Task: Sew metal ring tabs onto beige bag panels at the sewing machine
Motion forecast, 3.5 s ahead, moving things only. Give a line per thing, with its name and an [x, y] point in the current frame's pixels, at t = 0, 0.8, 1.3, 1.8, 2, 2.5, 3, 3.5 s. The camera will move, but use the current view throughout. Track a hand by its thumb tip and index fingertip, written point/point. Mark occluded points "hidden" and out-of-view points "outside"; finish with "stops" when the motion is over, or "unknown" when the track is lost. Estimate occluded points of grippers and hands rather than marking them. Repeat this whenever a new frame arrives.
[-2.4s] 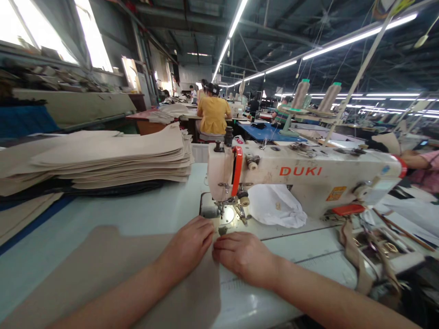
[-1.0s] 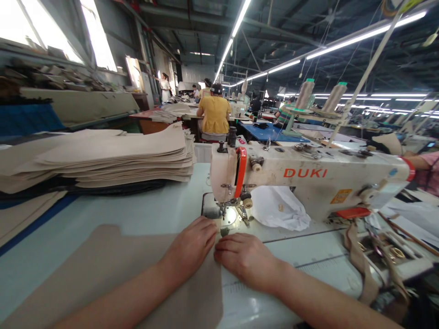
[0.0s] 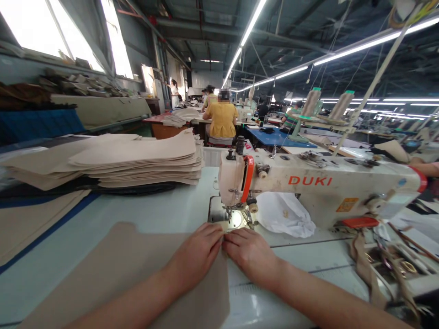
beige bag panel: [144, 272] [165, 248] [166, 247] [162, 249] [162, 252] [162, 252] [165, 245] [165, 243]
left hand: [222, 240]/[229, 241] [228, 222]/[234, 224] [228, 221]/[233, 224] [227, 223]/[233, 224] [225, 225]/[231, 223] [226, 226]/[231, 227] [226, 223]/[232, 222] [226, 222]/[233, 221]
right hand: [225, 254]/[224, 251] [230, 236]/[229, 234] stops

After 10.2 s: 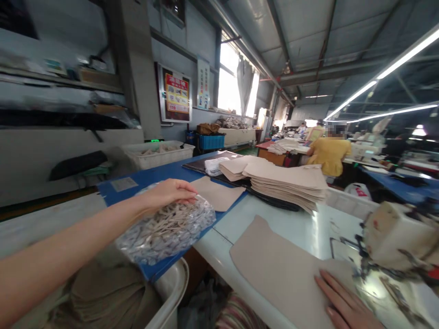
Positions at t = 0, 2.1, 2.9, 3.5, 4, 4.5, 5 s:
small beige fabric tab: hidden [367, 271] [365, 273] [369, 274] [366, 273] [365, 274] [360, 278]
small metal ring: hidden hidden [379, 277] [378, 277] [372, 275] [371, 275] [362, 275]
left hand: [199, 198]/[197, 198] [372, 276]/[359, 271] [367, 274]/[364, 277] [374, 275]/[363, 273] [376, 278]/[363, 273] [376, 279]/[365, 273] [362, 279]/[357, 274]

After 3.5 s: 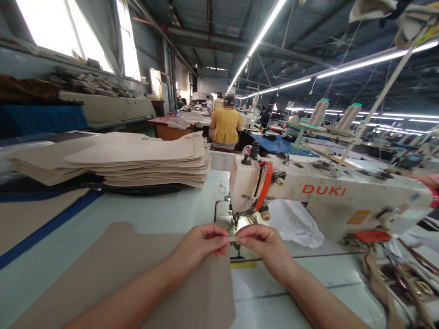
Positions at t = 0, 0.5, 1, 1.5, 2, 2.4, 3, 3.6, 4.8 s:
beige bag panel: [144, 274] [144, 274] [144, 274] [144, 274] [144, 274] [144, 274] [144, 274] [144, 274] [134, 284]
small beige fabric tab: [230, 239] [229, 241] [228, 242] [225, 247] [226, 243] [229, 242] [230, 240] [230, 242] [239, 242]
small metal ring: [236, 239] [232, 240] [232, 240] [227, 243] [228, 241] [231, 240] [232, 240] [232, 240] hidden
left hand: [233, 240]/[229, 239] [234, 242]/[228, 241] [234, 243]/[230, 239] [227, 247]/[225, 244] [222, 246]/[222, 246] [228, 244]/[225, 245] [230, 243]/[230, 246] [231, 244]/[230, 250] [211, 266]/[219, 240]
right hand: [238, 242]/[239, 239] [231, 244]/[234, 240] [234, 243]/[235, 239] [229, 250]/[231, 246] [234, 247]/[233, 251] [238, 245]/[236, 250] [235, 242]/[236, 241] [233, 244]/[234, 251] [240, 243]/[241, 246]

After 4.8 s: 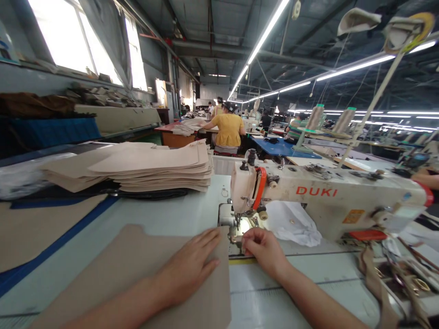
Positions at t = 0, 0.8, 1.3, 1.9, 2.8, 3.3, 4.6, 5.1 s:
beige bag panel: [151, 274] [154, 285] [153, 290] [158, 286] [166, 279] [171, 273] [169, 276] [165, 277]
small beige fabric tab: [241, 239] [229, 240] hidden hidden hidden hidden hidden hidden
left hand: [216, 261]/[222, 238] [226, 242]/[230, 245] [229, 240]/[230, 250] [229, 240]/[229, 249] [230, 241]/[229, 249] [233, 239]/[232, 248] [233, 241]/[231, 249] [231, 245]/[236, 246]
right hand: [242, 241]/[243, 243] [235, 242]/[233, 244] [236, 242]/[235, 247] [241, 271]/[237, 270] [235, 265]/[234, 269] [235, 266]/[233, 268] [234, 260]/[232, 263] [234, 259]/[233, 258]

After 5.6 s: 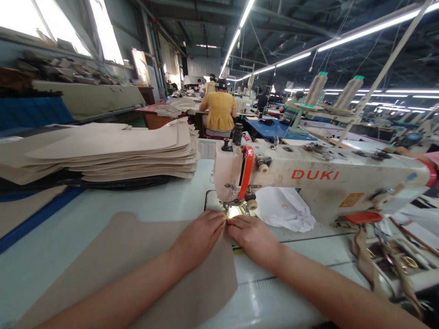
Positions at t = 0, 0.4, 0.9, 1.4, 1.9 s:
beige bag panel: [150, 265] [154, 256] [154, 253] [149, 259] [148, 260]

